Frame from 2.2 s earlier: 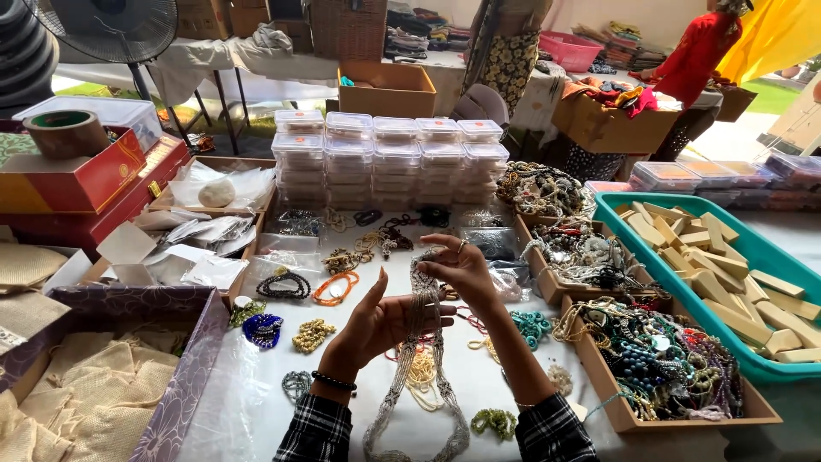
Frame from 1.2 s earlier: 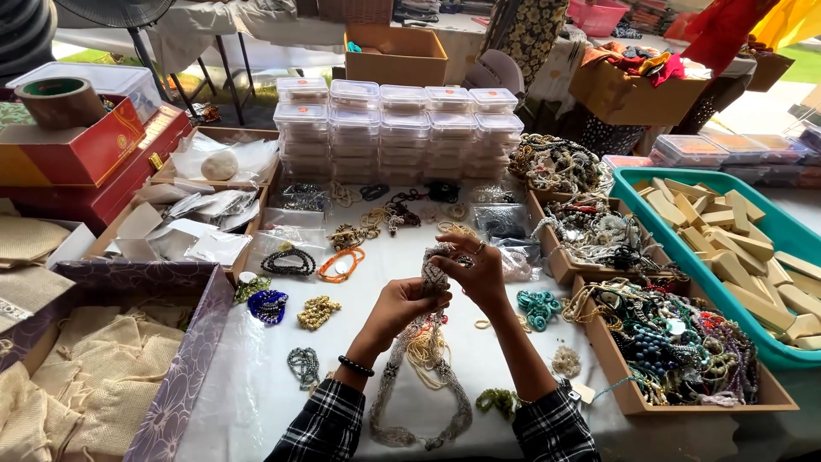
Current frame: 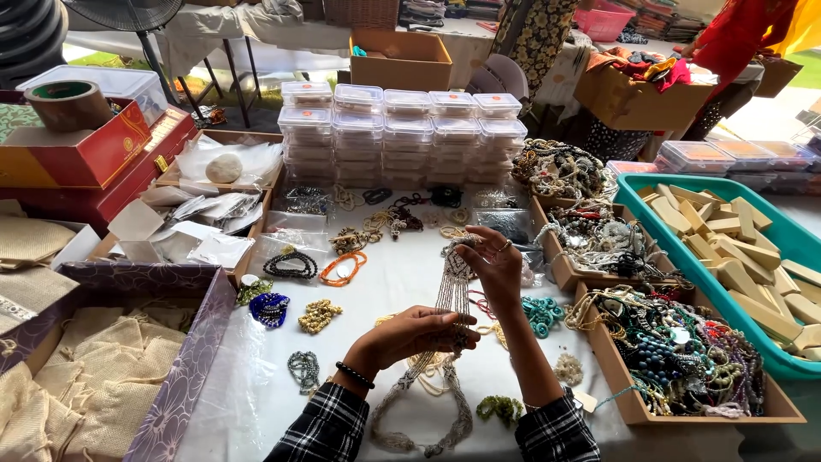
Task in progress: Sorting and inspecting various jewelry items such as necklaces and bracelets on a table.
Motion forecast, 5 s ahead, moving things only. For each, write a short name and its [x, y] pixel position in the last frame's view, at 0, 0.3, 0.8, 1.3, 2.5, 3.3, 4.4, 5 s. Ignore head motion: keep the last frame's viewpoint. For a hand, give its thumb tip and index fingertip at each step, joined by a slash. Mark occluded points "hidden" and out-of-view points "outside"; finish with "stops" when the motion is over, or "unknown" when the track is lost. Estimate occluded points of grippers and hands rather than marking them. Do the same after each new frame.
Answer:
silver multi-strand beaded necklace: [443, 344] [432, 336] [425, 272] [429, 256] [431, 250] [434, 237] [458, 245] [447, 257]
left hand: [451, 317]/[472, 321] [411, 259]/[462, 283] [409, 194]/[458, 216] [412, 178]/[459, 197] [419, 182]/[461, 196] [420, 162]/[464, 179] [389, 230]/[420, 280] [398, 239]/[477, 292]
right hand: [458, 251]/[467, 229] [447, 259]/[443, 245] [469, 250]/[452, 252] [455, 265]/[441, 265] [422, 296]/[421, 286] [436, 280]/[412, 272] [515, 147]/[456, 210] [495, 141]/[444, 197]

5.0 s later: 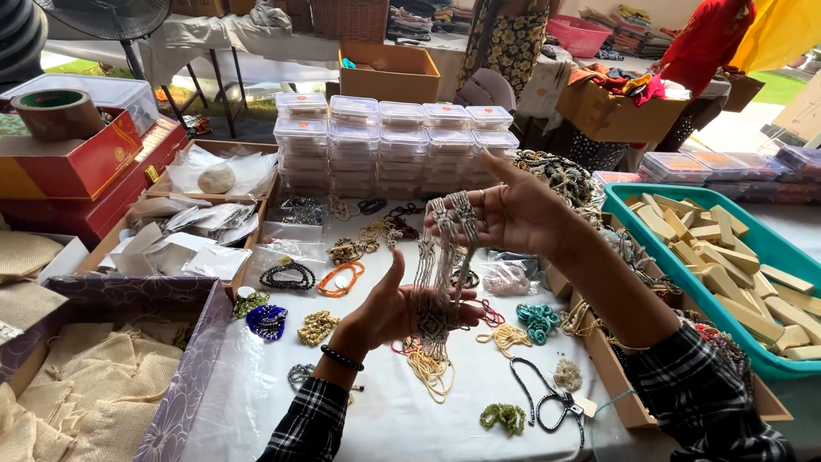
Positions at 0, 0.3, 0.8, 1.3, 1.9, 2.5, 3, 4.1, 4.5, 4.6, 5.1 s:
silver multi-strand beaded necklace: [444, 263] [434, 280] [442, 305] [410, 280] [440, 253] [433, 257] [435, 268] [450, 271] [502, 325] [504, 335] [502, 361]
left hand: [396, 246]/[474, 297] [438, 307]/[468, 303] [449, 315]/[470, 318] [419, 260]/[444, 249] [466, 247]/[489, 227] [413, 191]/[475, 217] [369, 176]/[450, 207] [456, 207]/[489, 231] [507, 266]/[550, 300] [509, 277]/[551, 309] [510, 348]/[537, 370]
right hand: [489, 150]/[439, 204] [478, 213]/[438, 231] [457, 250]/[431, 285] [472, 256]/[448, 280] [460, 260]/[433, 265] [456, 262]/[451, 267] [463, 320]/[463, 326] [491, 297]/[481, 297] [504, 297]/[500, 294] [506, 296]/[498, 290] [501, 288]/[491, 290]

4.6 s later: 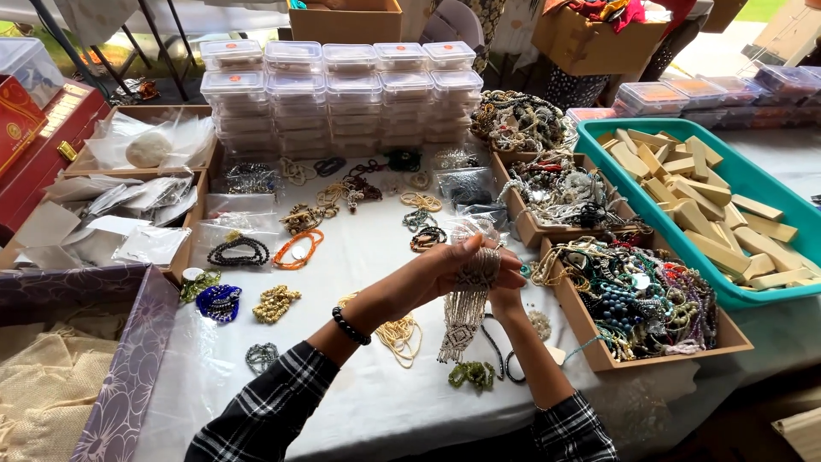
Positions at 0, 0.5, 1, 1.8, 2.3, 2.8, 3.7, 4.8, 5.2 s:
silver multi-strand beaded necklace: [468, 295] [468, 323] [455, 323] [444, 338] [446, 348] [447, 344] [438, 340] stops
thin red bead necklace: [383, 302] [383, 302] [383, 302] [383, 302] [383, 302] [383, 297] [384, 288] [431, 217] [394, 254]
cream bead necklace: [399, 336] [399, 336] [399, 336] [399, 336] [399, 336] [399, 336] [393, 311] [369, 260] [335, 242]
left hand: [470, 233]/[518, 265] [475, 308]/[506, 328] [466, 278]/[491, 302] [458, 318]/[454, 328] [453, 357]/[439, 341] [433, 332]/[441, 328] [364, 281]/[373, 274] [373, 276]/[373, 269] [330, 249]/[335, 248]
right hand: [479, 252]/[472, 247] [473, 244]/[463, 247] [470, 246]/[460, 248] [493, 241]/[475, 243] [477, 252]/[464, 253] [462, 264]/[450, 267] [410, 277]/[407, 274] [441, 202]/[441, 198] [421, 239]/[415, 232]

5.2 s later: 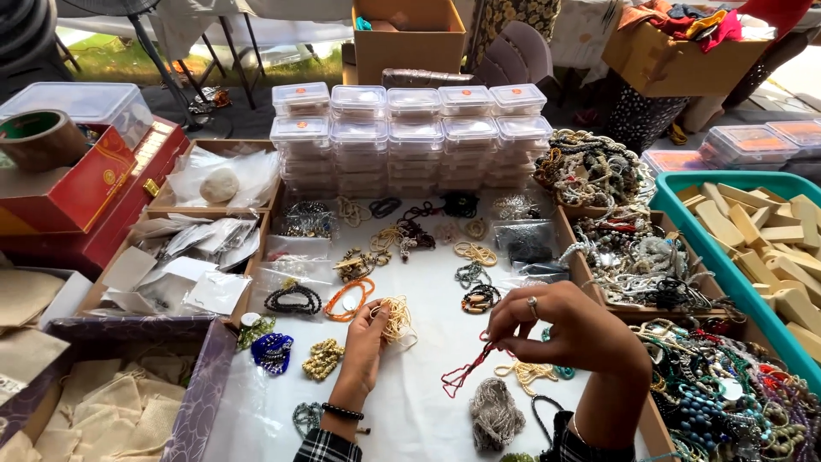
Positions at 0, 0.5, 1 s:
thin red bead necklace: [468, 366] [450, 429] [441, 428]
left hand: [384, 305]/[390, 301] [391, 309]/[396, 305] [394, 306]/[407, 304]
right hand: [500, 347]/[493, 336] [472, 405]/[466, 399] [444, 365]/[410, 311]

